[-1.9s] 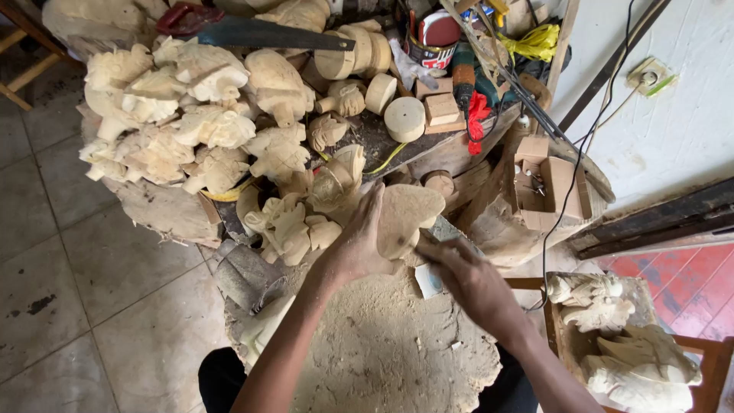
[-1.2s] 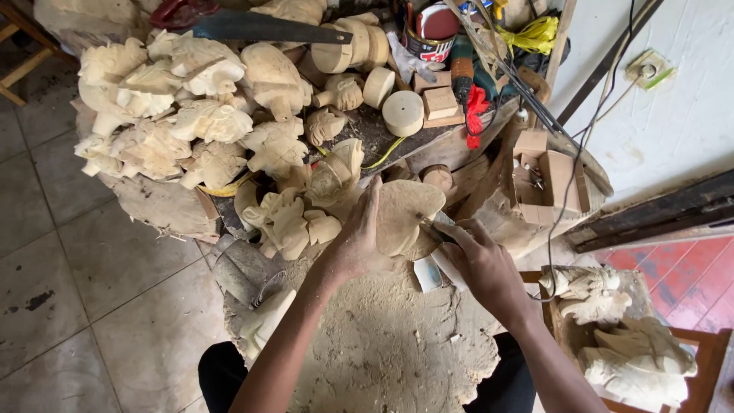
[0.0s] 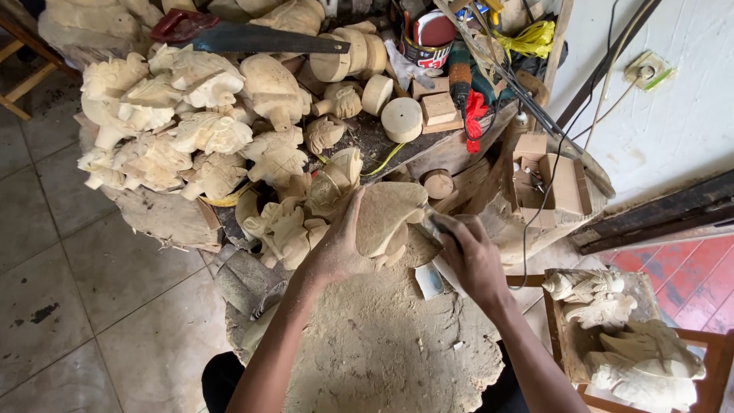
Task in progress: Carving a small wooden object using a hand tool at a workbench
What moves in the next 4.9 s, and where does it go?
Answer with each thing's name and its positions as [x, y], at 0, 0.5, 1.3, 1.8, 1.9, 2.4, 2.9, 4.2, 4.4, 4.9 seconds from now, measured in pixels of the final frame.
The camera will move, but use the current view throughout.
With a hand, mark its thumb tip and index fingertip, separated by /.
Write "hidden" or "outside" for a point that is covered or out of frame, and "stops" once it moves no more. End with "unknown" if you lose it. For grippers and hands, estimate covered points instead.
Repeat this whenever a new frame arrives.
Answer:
pale wooden carving with flat oval base: [388, 217] [402, 225] [408, 224] [406, 223] [407, 222] [407, 225] [405, 229] [408, 234] stops
black corded rotary carving tool: [444, 231] [428, 246] [430, 248] [432, 241] [439, 230] [429, 231] [430, 224] [430, 218] [430, 219] [426, 225]
left hand: [393, 263]/[370, 180] [396, 274]/[379, 191] [401, 273]/[389, 189] [406, 267]/[388, 187] [406, 268]/[387, 186] [411, 263]/[386, 184] [405, 274]/[384, 189] [413, 276]/[384, 187] [412, 276]/[388, 191] [412, 277]/[388, 192]
right hand: [443, 237]/[435, 218] [432, 254]/[421, 240] [435, 256]/[420, 244] [435, 251]/[421, 234] [441, 239]/[430, 224] [435, 242]/[419, 231] [429, 239]/[421, 224] [431, 229]/[425, 216] [431, 228]/[423, 214] [430, 234]/[420, 221]

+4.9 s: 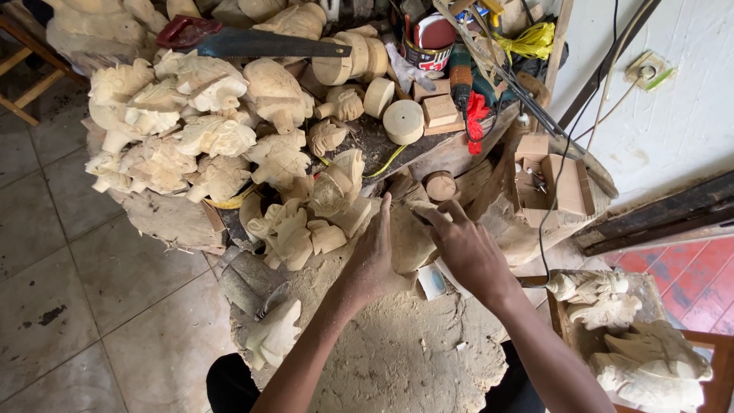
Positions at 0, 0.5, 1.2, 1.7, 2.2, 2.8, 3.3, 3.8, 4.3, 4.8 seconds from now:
pale wooden carving with flat oval base: [409, 237] [412, 235] [414, 232] [417, 230] [410, 222] [409, 222] [405, 222] stops
black corded rotary carving tool: [427, 223] [431, 220] [443, 215] [436, 224] [433, 236] [419, 255] [415, 259] [412, 237] [411, 228] [412, 239]
left hand: [414, 275]/[389, 190] [415, 275]/[391, 190] [413, 275]/[391, 189] [417, 272]/[394, 187] [412, 263]/[382, 175] [408, 263]/[378, 175] [405, 266]/[375, 196] [405, 262]/[383, 196] [402, 257]/[390, 198] [401, 256]/[387, 196]
right hand: [431, 232]/[421, 219] [437, 230]/[425, 219] [447, 224]/[435, 214] [441, 233]/[426, 220] [439, 246]/[427, 236] [423, 265]/[409, 251] [417, 267]/[405, 251] [413, 246]/[402, 242] [412, 237]/[403, 233] [409, 245]/[399, 242]

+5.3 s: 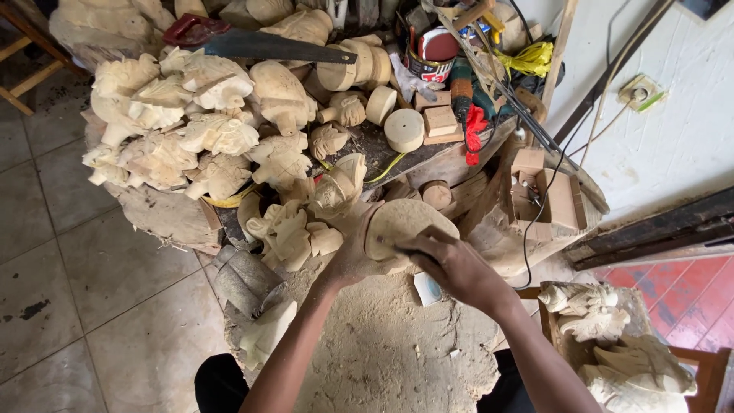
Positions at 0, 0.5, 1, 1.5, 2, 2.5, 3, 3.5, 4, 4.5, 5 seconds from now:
black corded rotary carving tool: [411, 252] [413, 262] [414, 263] [421, 263] [433, 249] [444, 235] [432, 242] [432, 243] [438, 247] [445, 252] [448, 250]
left hand: [405, 271]/[386, 205] [399, 268]/[386, 200] [394, 265]/[385, 198] [403, 265]/[386, 199] [397, 262]/[384, 195] [396, 265]/[385, 197] [397, 256]/[382, 193] [394, 258]/[385, 195] [397, 262]/[380, 200] [406, 259]/[385, 207] [405, 263]/[387, 188]
right hand: [411, 258]/[397, 254] [414, 270]/[406, 263] [419, 272]/[403, 258] [427, 271]/[414, 262] [434, 258]/[421, 239] [442, 242]/[432, 224] [435, 253]/[423, 236] [434, 254]/[423, 239] [438, 260]/[428, 242] [448, 264]/[435, 248] [453, 264]/[440, 250]

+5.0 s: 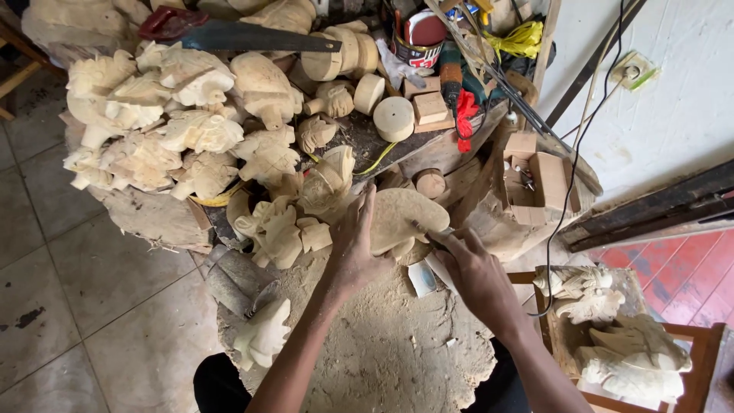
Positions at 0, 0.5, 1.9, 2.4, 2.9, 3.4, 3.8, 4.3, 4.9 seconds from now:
black corded rotary carving tool: [439, 243] [437, 247] [430, 228] [420, 219] [409, 220] [411, 217] [429, 216] [440, 211] [444, 209]
left hand: [396, 258]/[375, 182] [401, 251]/[386, 189] [407, 250]/[373, 189] [413, 250]/[372, 195] [417, 250]/[376, 194] [418, 251]/[373, 197] [416, 252]/[372, 194] stops
right hand: [445, 257]/[432, 243] [439, 258]/[426, 240] [434, 237]/[422, 220] [423, 227]/[409, 209] [413, 228]/[397, 213] [419, 228]/[406, 217] [429, 224]/[418, 210] [440, 219]/[431, 210] [442, 218]/[435, 201]

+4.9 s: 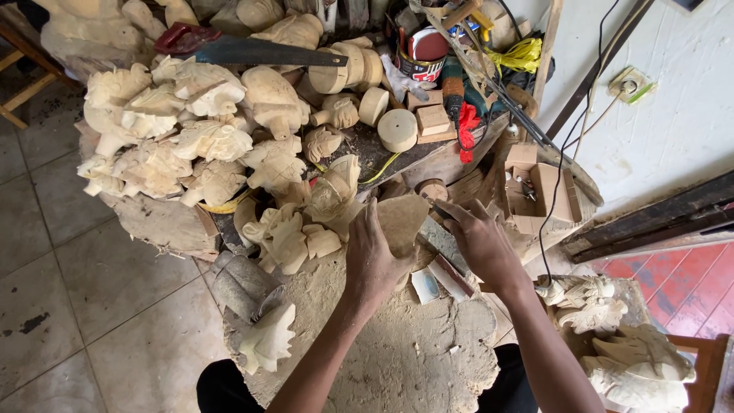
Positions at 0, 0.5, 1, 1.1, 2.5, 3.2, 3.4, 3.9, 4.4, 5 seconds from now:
pale wooden carving with flat oval base: [400, 224] [401, 227] [402, 226] [401, 228] [385, 223] [383, 220] [380, 220] [389, 222] [393, 226] [398, 227]
black corded rotary carving tool: [446, 216] [429, 217] [435, 214] [426, 217] [450, 226] [421, 236] [418, 239] [423, 242] [441, 229] [417, 224]
left hand: [415, 255]/[374, 201] [418, 255]/[377, 199] [419, 256]/[377, 199] [419, 254]/[378, 199] [387, 252]/[367, 192] [386, 253]/[365, 190] [382, 255]/[359, 188] [396, 254]/[371, 189] [395, 260]/[372, 197] [409, 259]/[378, 199]
right hand: [445, 224]/[438, 209] [432, 224]/[419, 213] [434, 217]/[428, 210] [427, 225]/[420, 217] [440, 232]/[434, 213] [419, 244]/[408, 228] [417, 249]/[403, 231] [425, 250]/[413, 235] [437, 233]/[433, 222] [424, 233]/[408, 213]

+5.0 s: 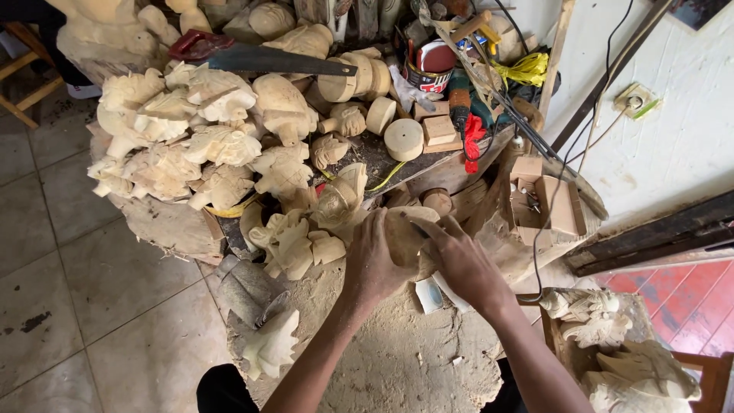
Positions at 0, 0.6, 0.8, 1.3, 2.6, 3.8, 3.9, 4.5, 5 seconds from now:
black corded rotary carving tool: [424, 234] [423, 225] [422, 224] [427, 221] [414, 235] [406, 238] [415, 229] [403, 238] [406, 234]
left hand: [415, 268]/[385, 208] [421, 264]/[381, 205] [418, 261]/[378, 209] [419, 263]/[376, 214] [416, 271]/[381, 231] [415, 266]/[380, 230] [411, 269]/[375, 231] stops
right hand: [431, 243]/[415, 223] [427, 237]/[418, 228] [427, 238]/[414, 222] [430, 232]/[422, 217] [418, 246]/[410, 238] [416, 251]/[399, 231] [421, 244]/[407, 228] [410, 251]/[395, 233] [413, 240]/[391, 224]

